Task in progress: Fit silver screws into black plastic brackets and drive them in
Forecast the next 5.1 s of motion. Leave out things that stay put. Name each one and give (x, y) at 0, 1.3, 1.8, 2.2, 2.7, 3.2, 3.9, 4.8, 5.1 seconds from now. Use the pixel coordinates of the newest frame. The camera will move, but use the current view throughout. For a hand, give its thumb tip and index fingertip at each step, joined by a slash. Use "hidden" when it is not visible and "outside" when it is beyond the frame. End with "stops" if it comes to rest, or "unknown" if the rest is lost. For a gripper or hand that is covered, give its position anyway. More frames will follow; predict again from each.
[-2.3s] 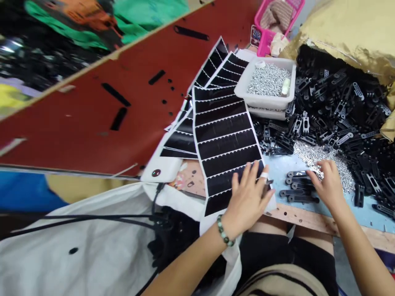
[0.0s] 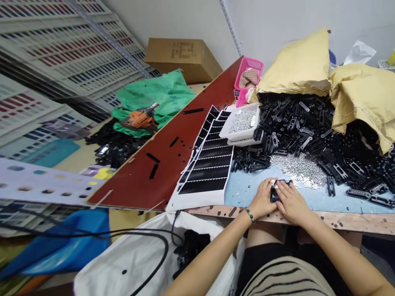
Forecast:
bunch of black plastic brackets: (278, 190) hidden hidden hidden (272, 188) (278, 199) (280, 195) (277, 191) (277, 191)
right hand: (277, 202)/(275, 188) (365, 180)/(389, 180) (359, 161)/(379, 162) (371, 168)/(385, 166) (304, 184)/(301, 170) (286, 180)/(285, 186) (296, 181)/(292, 177) (271, 198)/(265, 190) (283, 197)/(281, 197)

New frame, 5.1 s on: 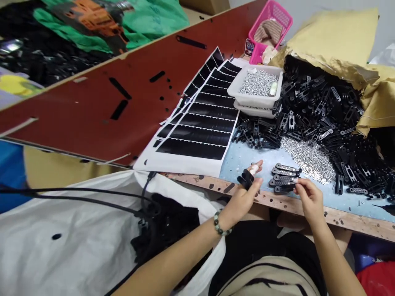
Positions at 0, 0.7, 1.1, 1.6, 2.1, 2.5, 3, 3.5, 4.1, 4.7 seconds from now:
left hand: (263, 181)/(268, 167) (273, 213)/(281, 196) (275, 205)/(283, 196) (266, 199)/(282, 180) (255, 187)/(270, 172) (265, 201)/(275, 189) (263, 202)/(275, 189) (266, 202)/(276, 188) (268, 191)/(276, 179) (275, 194)/(282, 182)
right hand: (297, 185)/(293, 184) (290, 186)/(290, 187) (289, 188)/(294, 179) (273, 195)/(272, 180) (292, 185)/(293, 186) (283, 180)/(284, 185) (284, 181)/(284, 186) (286, 182)/(289, 179) (290, 177)/(290, 177) (289, 178)/(287, 179)

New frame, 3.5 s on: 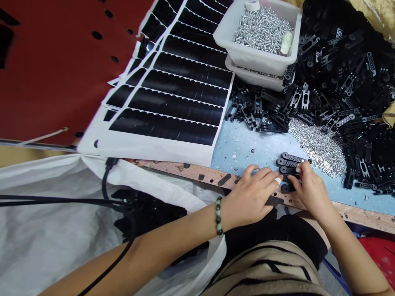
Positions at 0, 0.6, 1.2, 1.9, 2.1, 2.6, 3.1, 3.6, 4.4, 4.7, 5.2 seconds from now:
left hand: (271, 199)/(282, 183) (275, 188)/(285, 174) (282, 190)/(289, 175) (285, 196)/(288, 180) (293, 203)/(289, 167) (283, 185)/(284, 168) (283, 181)/(287, 165) (279, 182)/(284, 169) (277, 174)/(286, 165) (276, 173)/(286, 156) (262, 105)/(262, 89)
right hand: (294, 175)/(297, 172) (301, 172)/(299, 171) (297, 171)/(294, 172) (282, 199)/(278, 199) (284, 184)/(286, 183) (295, 161)/(296, 163) (293, 162)/(292, 164) (292, 161)/(291, 163) (328, 155)/(326, 147) (319, 145)/(316, 137) (321, 145)/(317, 137)

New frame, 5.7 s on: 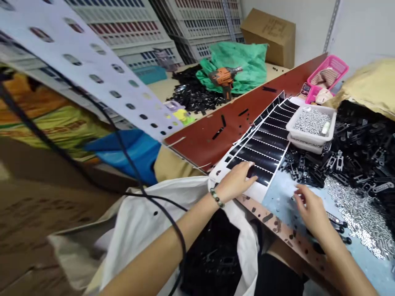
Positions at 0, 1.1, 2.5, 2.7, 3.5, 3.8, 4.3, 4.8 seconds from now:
black plastic bracket arm: (335, 220) (335, 220) (335, 220) (335, 220) (335, 216) (330, 214) (331, 210) (318, 200)
left hand: (256, 176)/(255, 166) (267, 182)/(266, 169) (313, 215)/(325, 213) (315, 217)/(327, 213) (324, 215)/(330, 208) (326, 212)/(329, 210) (332, 208)/(329, 210) (322, 201)/(319, 202)
right hand: (296, 196)/(294, 188) (272, 174)/(276, 169) (333, 210)/(335, 215) (334, 210)/(335, 214) (349, 221)/(351, 219) (339, 216)/(339, 211) (341, 214)/(341, 210) (356, 223)/(352, 217)

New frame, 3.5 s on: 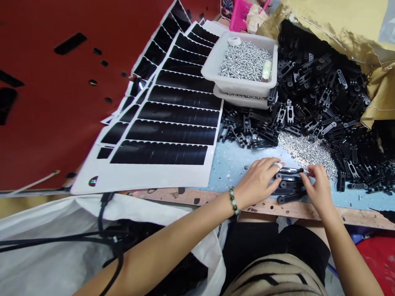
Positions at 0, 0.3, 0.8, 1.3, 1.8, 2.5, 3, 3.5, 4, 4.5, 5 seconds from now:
black plastic bracket arm: (291, 171) (286, 170) (287, 168) (275, 162) (276, 166) stops
black plastic bracket arm: hidden hidden hidden (291, 179) (291, 179) (297, 179) (295, 198) (290, 204) (283, 207) (229, 175) (204, 161)
small pale green knife: (267, 70) (267, 70) (267, 70) (267, 70) (267, 70) (267, 70) (267, 70) (267, 70) (267, 70) (258, 73) (264, 65)
left hand: (279, 178)/(285, 168) (282, 172)/(284, 169) (285, 170)/(284, 173) (276, 164)/(273, 166) (278, 176)/(281, 168) (291, 183)/(292, 179) (296, 201)/(298, 198) (291, 209)/(296, 202) (280, 218)/(285, 213) (234, 183)/(238, 171) (204, 168)/(217, 160)
right hand: (302, 173)/(304, 169) (293, 171)/(293, 167) (295, 172)/(294, 168) (308, 172)/(304, 168) (302, 174)/(295, 175) (310, 183)/(304, 177) (308, 201)/(300, 198) (302, 205)/(300, 210) (291, 211)/(284, 206) (263, 70)/(252, 68) (265, 70)/(261, 70)

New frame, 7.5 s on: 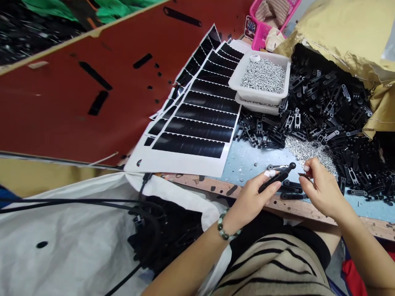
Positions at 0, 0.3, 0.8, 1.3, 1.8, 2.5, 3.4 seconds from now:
black plastic bracket arm: (278, 178) (274, 173) (275, 174) (280, 180) (285, 185) (279, 178) (301, 170)
small pale green knife: (305, 175) (296, 187) (301, 174) (296, 178) (304, 166) (313, 149) (280, 78)
left hand: (280, 183)/(284, 175) (276, 179)/(278, 173) (277, 179)/(277, 174) (284, 185)/(285, 177) (288, 190)/(290, 181) (279, 182)/(281, 178) (279, 172)/(274, 154)
right hand: (302, 176)/(305, 175) (305, 174)/(306, 178) (301, 177)/(297, 179) (299, 180)/(298, 185) (296, 187)/(294, 191) (316, 155)/(312, 151) (308, 165)/(305, 172)

